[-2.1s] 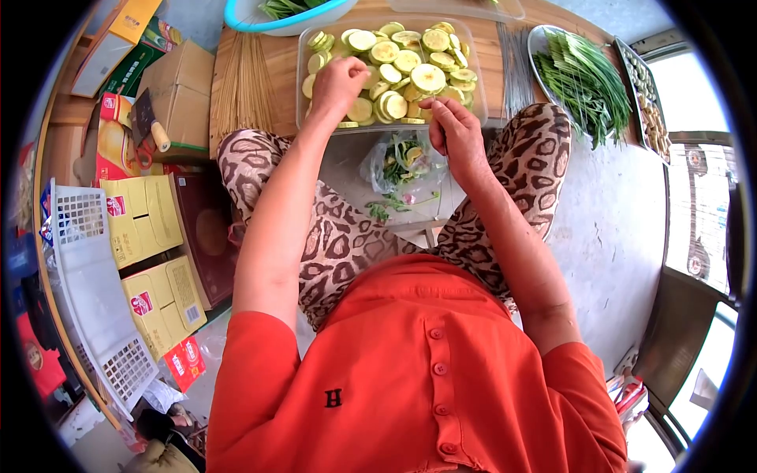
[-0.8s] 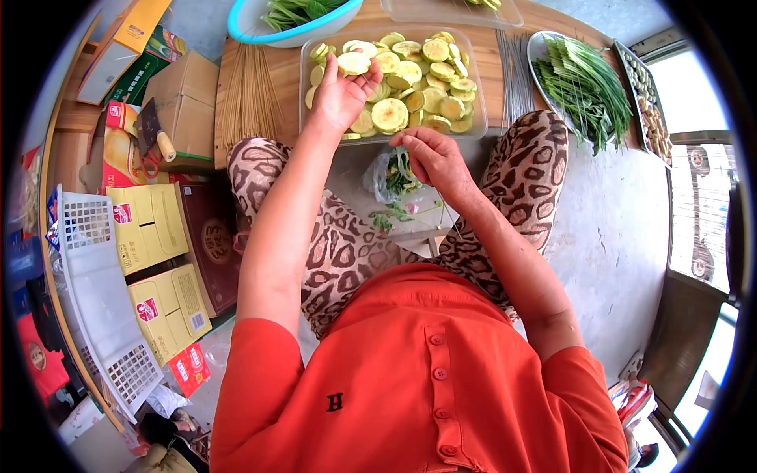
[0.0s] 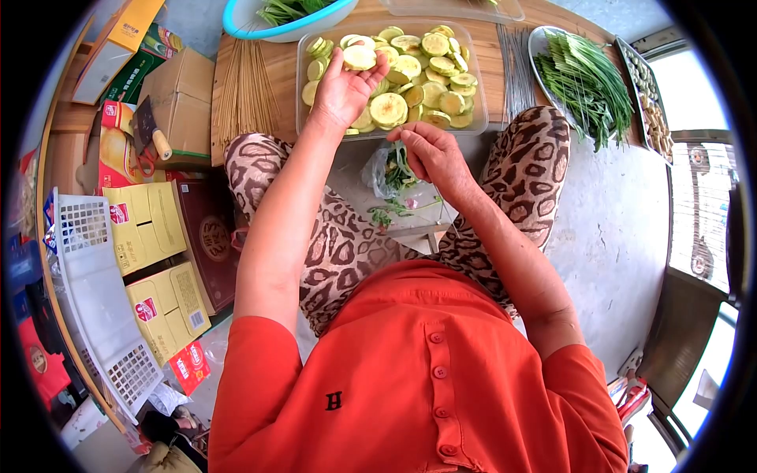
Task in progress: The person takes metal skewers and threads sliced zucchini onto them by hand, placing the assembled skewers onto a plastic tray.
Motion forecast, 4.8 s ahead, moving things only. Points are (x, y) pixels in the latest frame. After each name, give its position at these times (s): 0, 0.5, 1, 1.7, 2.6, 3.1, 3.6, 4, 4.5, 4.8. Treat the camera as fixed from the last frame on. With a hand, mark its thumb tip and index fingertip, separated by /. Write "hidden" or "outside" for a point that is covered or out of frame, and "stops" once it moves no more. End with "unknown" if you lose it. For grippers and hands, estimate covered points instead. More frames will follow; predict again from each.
metal skewer: (399, 129) (398, 128) (397, 129) (397, 119) (394, 115) (393, 114) (394, 117) (382, 111) (373, 109) (374, 115)
zucchini slice: (388, 109) (387, 110) (387, 110) (388, 97) (384, 94) (385, 94) (389, 99) (361, 77) (339, 71) (340, 72)
zucchini slice: (358, 57) (359, 61) (362, 62) (374, 65) (372, 66) (373, 66) (378, 70) (343, 55) (318, 52) (322, 50)
left hand: (334, 48)/(364, 45) (346, 53)/(362, 48) (354, 53)/(366, 50) (364, 56)/(378, 53) (354, 57)/(377, 48) (355, 61)/(375, 51) (363, 64)/(384, 56) (324, 51)/(349, 42) (332, 49)/(323, 40) (335, 48)/(327, 39)
right hand: (405, 133)/(392, 141) (404, 133)/(390, 142) (403, 131)/(389, 140) (401, 121)/(387, 129) (398, 118)/(387, 125) (396, 117)/(385, 124) (397, 120)/(389, 129) (397, 125)/(389, 133) (414, 146)/(406, 147) (417, 153)/(405, 155)

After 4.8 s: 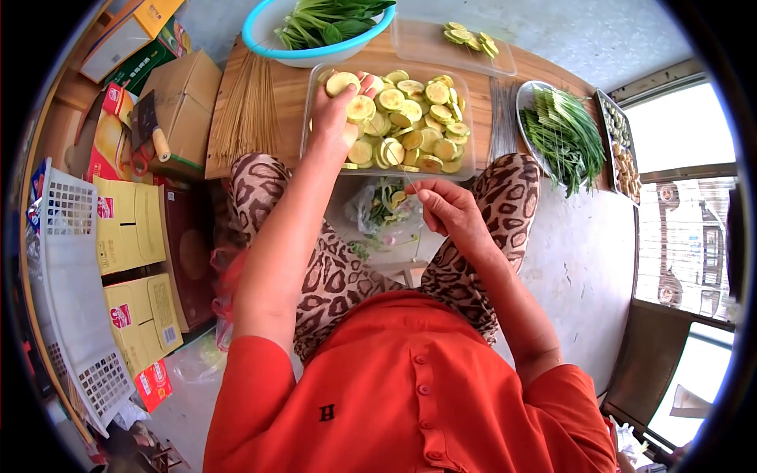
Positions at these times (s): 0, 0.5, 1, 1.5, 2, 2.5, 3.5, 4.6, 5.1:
metal skewer: (388, 154) (417, 128) (494, 72) (484, 52) hidden hidden hidden hidden hidden
zucchini slice: (361, 109) (388, 84) (478, 37) (475, 36) hidden hidden hidden hidden hidden
zucchini slice: (343, 84) (374, 64) (470, 27) (465, 29) hidden hidden hidden hidden hidden
metal skewer: hidden hidden hidden hidden hidden hidden (535, 100) (488, 113) (491, 115)
left hand: (356, 84)/(349, 74) (327, 78)/(337, 79) (356, 75)/(363, 75) (367, 75)/(375, 75) (381, 105)/(379, 83) (371, 84)/(386, 69) (400, 102)/(409, 83) (491, 233)/(509, 210) (400, 128)/(402, 120)
right hand: (422, 192)/(410, 194) (450, 171)/(437, 174) (509, 89)/(499, 91) (494, 64)/(491, 64) (499, 140)/(504, 141) (496, 147)/(501, 146) (532, 93)/(527, 94) (479, 129)/(480, 142) (492, 132)/(484, 130)

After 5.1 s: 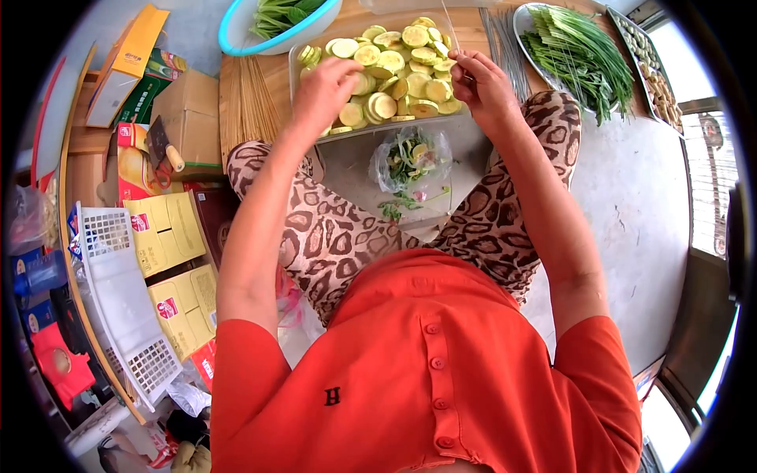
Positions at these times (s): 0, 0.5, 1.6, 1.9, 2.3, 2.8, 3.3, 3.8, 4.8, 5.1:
metal skewer: (453, 38) (415, 70) (352, 103) (352, 106) (350, 105) (352, 107) (345, 114) stops
zucchini slice: hidden hidden (293, 74) (287, 72) (287, 73) (289, 73) (294, 75) (310, 72) stops
left hand: (361, 80)/(363, 72) (370, 111)/(373, 94) (276, 70)/(289, 56) (262, 74)/(286, 56) (259, 76)/(285, 57) (261, 75)/(288, 57) (266, 75)/(292, 56) (284, 68)/(309, 53) (287, 67)/(309, 50) (290, 67)/(314, 51)
right hand: (461, 56)/(453, 56) (436, 75)/(430, 80) (399, 120)/(394, 131) (401, 121)/(396, 132) (398, 125)/(395, 135) (398, 126)/(392, 136) (388, 140)/(380, 146) (383, 134)/(373, 142) (378, 133)/(367, 139) (375, 131)/(365, 136)

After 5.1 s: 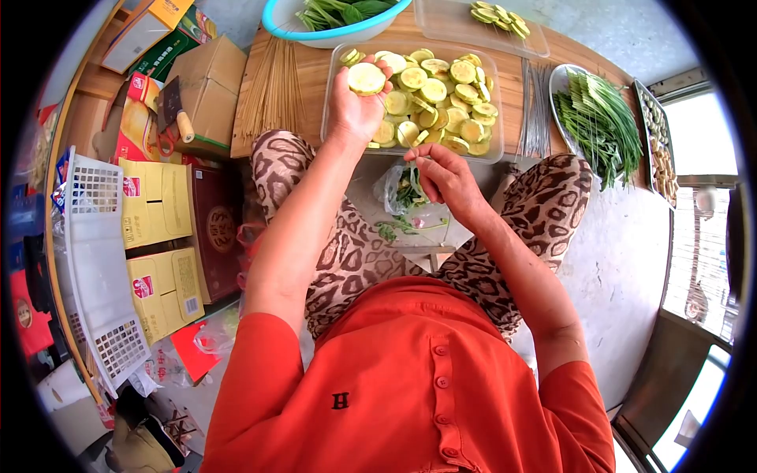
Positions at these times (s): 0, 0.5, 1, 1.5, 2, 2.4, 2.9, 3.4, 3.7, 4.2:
metal skewer: (400, 137) (422, 140) (463, 115) (461, 121) (448, 127) (411, 153) stops
zucchini slice: (365, 79) (400, 90) (453, 83) (451, 88) (433, 96) (386, 124) (385, 124) (385, 125) (384, 123) (384, 117)
zucchini slice: hidden hidden (347, 103) (348, 102) (356, 85) (331, 78) (337, 80) (338, 80) (344, 81) (353, 82)
left hand: (345, 68)/(374, 59) (376, 72)/(405, 70) (327, 64)/(335, 65) (349, 104)/(340, 93) (351, 83)/(345, 81) (305, 66)/(342, 65) (307, 72)/(346, 66) (308, 74)/(347, 67) (311, 74)/(352, 68) (326, 72)/(363, 69)
right hand: (422, 160)/(409, 161) (432, 139)/(419, 140) (475, 132)/(462, 131) (472, 138)/(460, 137) (461, 145)/(447, 147) (435, 171)/(421, 175) (433, 171)/(419, 176) (431, 172)/(418, 176) (429, 171)/(416, 175) (425, 166)/(412, 169)

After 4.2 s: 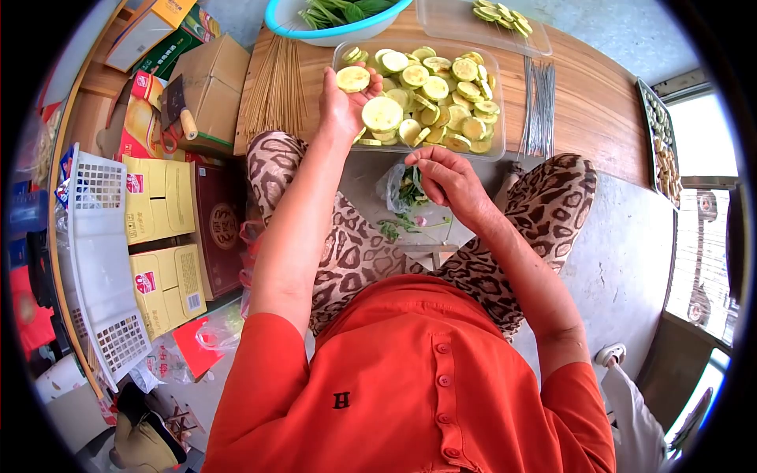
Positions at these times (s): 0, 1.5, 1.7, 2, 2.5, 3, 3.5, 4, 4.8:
metal skewer: (403, 148) (399, 146) (399, 146) (398, 144) (400, 138) (495, 74) (534, 24) hidden hidden
zucchini slice: (382, 114) (380, 110) (380, 111) (381, 111) (370, 98) (481, 38) (528, 7) (529, 20) (529, 20)
zucchini slice: (352, 79) (363, 83) (363, 83) (364, 83) (348, 78) (468, 21) outside (525, 11) (525, 11)
left hand: (326, 70)/(363, 66) (339, 71)/(372, 70) (339, 71)/(372, 71) (338, 71)/(375, 67) (313, 72)/(345, 61) (339, 62)/(363, 61) (352, 58)/(378, 61) (376, 63)/(396, 67) (390, 70)/(406, 75)
right hand: (423, 163)/(410, 166) (412, 156)/(401, 161) (412, 156)/(400, 160) (412, 154)/(400, 159) (426, 155)/(412, 163) (515, 95)/(500, 98) (546, 32)/(537, 34) (567, 92)/(563, 96) (552, 134)/(550, 137)

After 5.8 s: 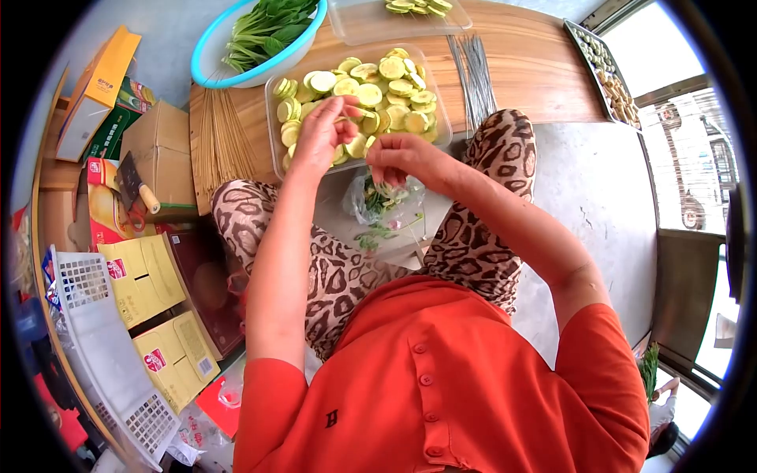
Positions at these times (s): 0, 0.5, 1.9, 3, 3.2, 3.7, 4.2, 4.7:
metal skewer: (364, 132) (390, 122) (366, 133) (353, 142) (351, 146) (349, 150) (349, 146) (361, 139)
zucchini slice: hidden hidden (302, 101) (302, 101) (300, 106) (304, 110) (316, 109) (343, 114)
left hand: (336, 98)/(352, 102) (345, 124)/(339, 104) (283, 101)/(307, 92) (284, 103)/(309, 89) (282, 104)/(307, 88) (288, 106)/(307, 93) (298, 106)/(321, 91) (322, 107)/(350, 98)
right hand: (374, 158)/(375, 167) (404, 129)/(405, 136) (395, 148)/(392, 156) (382, 156)/(376, 162) (379, 158)/(373, 165) (366, 163)/(361, 168) (363, 155)/(357, 158) (361, 136)/(356, 142)

